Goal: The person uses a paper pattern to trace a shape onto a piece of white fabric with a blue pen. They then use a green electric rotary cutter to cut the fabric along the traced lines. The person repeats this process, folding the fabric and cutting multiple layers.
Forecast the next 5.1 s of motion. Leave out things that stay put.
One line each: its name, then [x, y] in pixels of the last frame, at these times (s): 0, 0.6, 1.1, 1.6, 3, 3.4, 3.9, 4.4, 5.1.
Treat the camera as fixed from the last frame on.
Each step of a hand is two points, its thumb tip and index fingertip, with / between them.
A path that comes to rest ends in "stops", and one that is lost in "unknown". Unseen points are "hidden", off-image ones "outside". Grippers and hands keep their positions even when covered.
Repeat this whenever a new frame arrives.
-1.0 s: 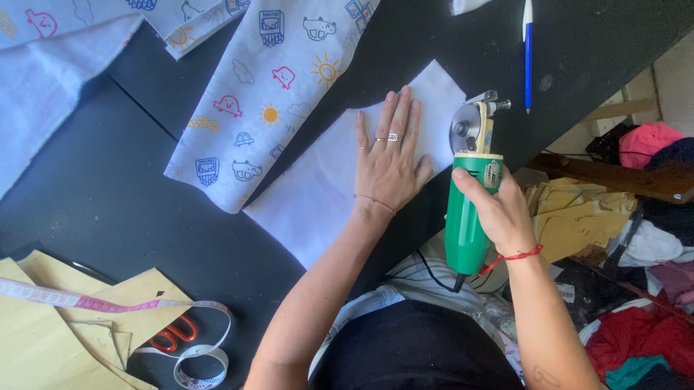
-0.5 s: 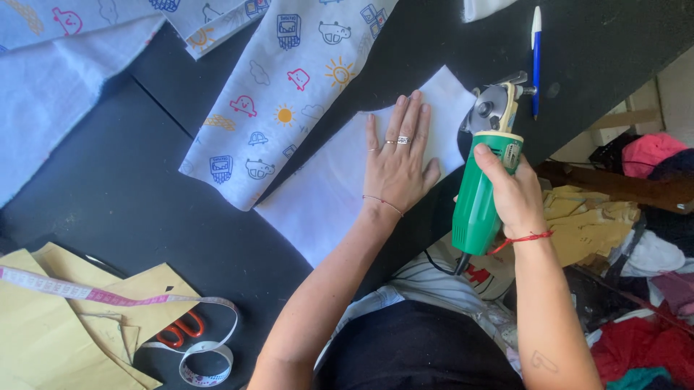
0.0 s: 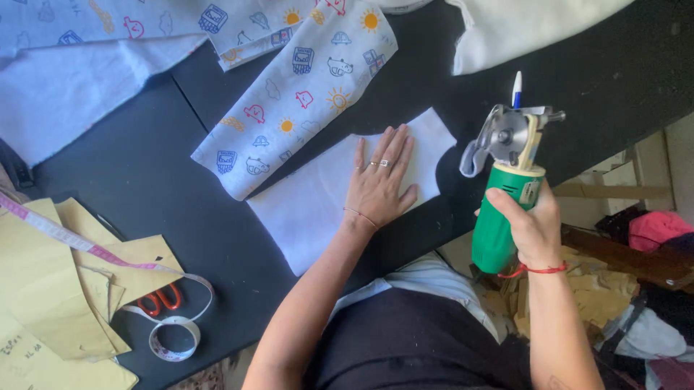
green electric rotary cutter: [507, 197] [593, 109] hidden hidden [569, 167] stops
white cut fabric piece: [331, 197] [331, 197] [331, 197] [331, 197] hidden hidden [316, 240] [326, 240] [315, 246]
printed cut fabric piece: [298, 100] [298, 100] [298, 100] [303, 94] [350, 212] [362, 209] [276, 222] [284, 207] [281, 198]
small white fabric scrap: [475, 155] [468, 158] [250, 357] hidden hidden hidden hidden hidden hidden
blue pen with white cap: [517, 95] [517, 95] [517, 95] [517, 95] [517, 95] [517, 95] [517, 95] [515, 106] [432, 123]
left hand: [415, 188]/[413, 139] [454, 188]/[462, 173] [232, 381]/[257, 377] outside [283, 282]/[293, 272] [285, 241]/[244, 224] [269, 250]/[265, 223] [294, 240]/[278, 223] [189, 346]/[185, 356]
right hand: [493, 192]/[511, 175] [566, 136]/[627, 113] unknown

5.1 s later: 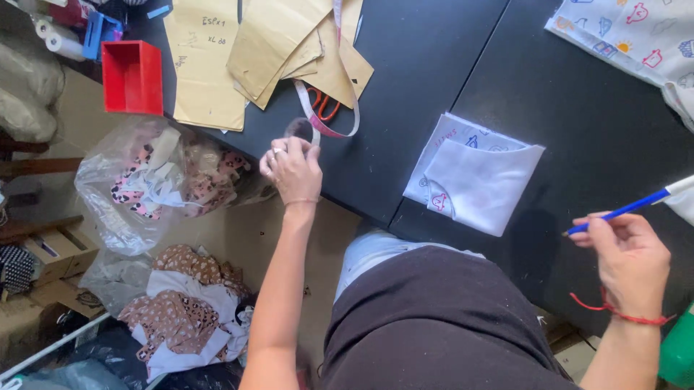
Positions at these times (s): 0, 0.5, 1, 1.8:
blue pen with white cap: [634, 206] [620, 258] outside outside
roll of masking tape: [301, 135] [481, 234] [511, 255] [513, 258]
left hand: [315, 149]/[307, 151] [476, 239]/[469, 236] [514, 260]/[500, 259] [517, 261]/[501, 261]
right hand: [593, 221]/[595, 222] [626, 233]/[552, 181] [546, 233]/[551, 272] [552, 227]/[547, 269]

